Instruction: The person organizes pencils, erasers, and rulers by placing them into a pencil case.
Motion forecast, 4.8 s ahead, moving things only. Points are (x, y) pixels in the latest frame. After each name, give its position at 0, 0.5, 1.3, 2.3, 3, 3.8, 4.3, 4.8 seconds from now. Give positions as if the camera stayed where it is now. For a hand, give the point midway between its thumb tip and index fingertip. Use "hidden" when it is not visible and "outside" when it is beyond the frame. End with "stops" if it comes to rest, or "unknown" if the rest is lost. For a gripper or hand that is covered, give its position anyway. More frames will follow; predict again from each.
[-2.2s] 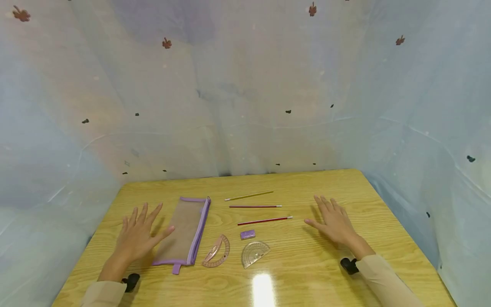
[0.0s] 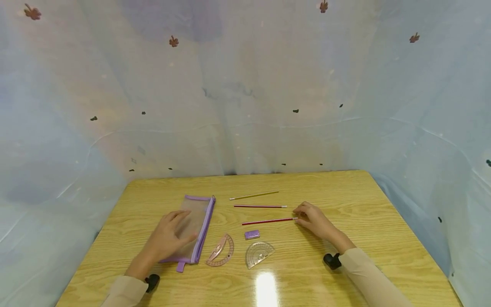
left hand: (190, 224) (198, 229) (197, 237) (196, 239) stops

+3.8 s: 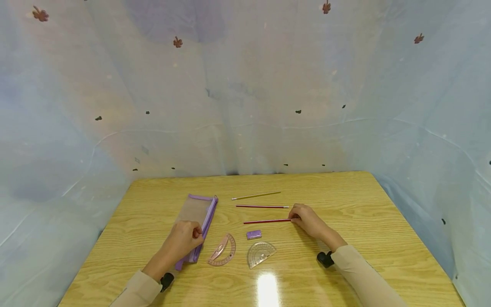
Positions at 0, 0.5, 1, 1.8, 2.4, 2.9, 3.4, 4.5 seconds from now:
red pencil: (271, 221) (270, 220) (269, 219) (264, 219) (258, 218) (253, 216) (246, 215) (236, 212)
right hand: (287, 221) (286, 220) (285, 220) (281, 219) (275, 218) (269, 217) (262, 215) (250, 214)

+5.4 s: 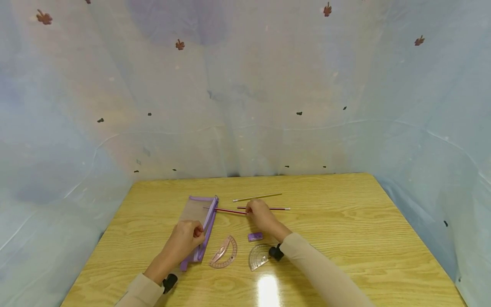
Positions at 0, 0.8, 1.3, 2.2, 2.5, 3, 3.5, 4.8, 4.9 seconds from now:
red pencil: (229, 211) (222, 211) (216, 211) (213, 210) (211, 211) (209, 213) (208, 215) (200, 219) (200, 220)
right hand: (243, 216) (233, 217) (228, 217) (221, 218) (220, 219) (216, 221) (213, 225) (203, 230) (203, 230)

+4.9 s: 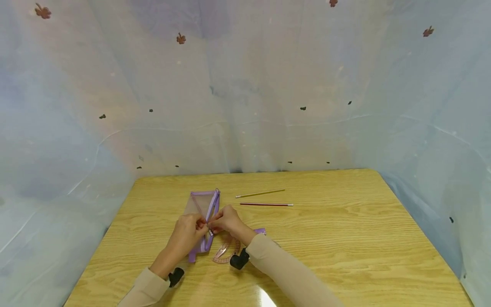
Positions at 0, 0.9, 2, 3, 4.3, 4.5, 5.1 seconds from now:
right hand: (206, 226) (213, 220) (229, 210) (247, 204) (270, 198) (272, 198) (277, 201)

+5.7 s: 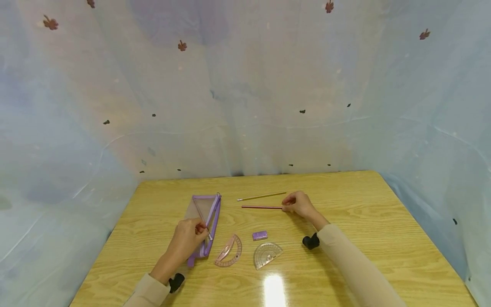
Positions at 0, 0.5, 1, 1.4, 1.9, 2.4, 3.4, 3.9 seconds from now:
red pencil: (268, 207) (268, 207) (269, 207) (269, 207) (268, 207) (263, 208) (255, 208) (250, 209)
right hand: (280, 207) (280, 208) (281, 207) (281, 208) (281, 208) (277, 208) (268, 210) (263, 210)

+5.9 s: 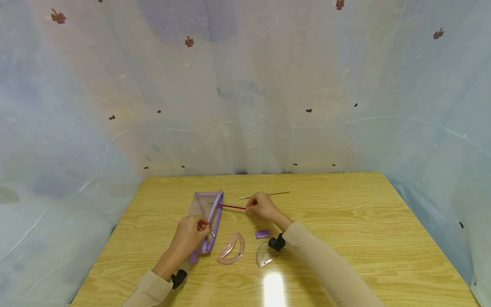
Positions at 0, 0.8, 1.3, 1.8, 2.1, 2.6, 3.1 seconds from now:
red pencil: (232, 206) (225, 205) (221, 206) (219, 205) (218, 206) (215, 207) (213, 208)
right hand: (244, 210) (235, 210) (231, 211) (227, 211) (224, 213) (221, 214) (219, 216)

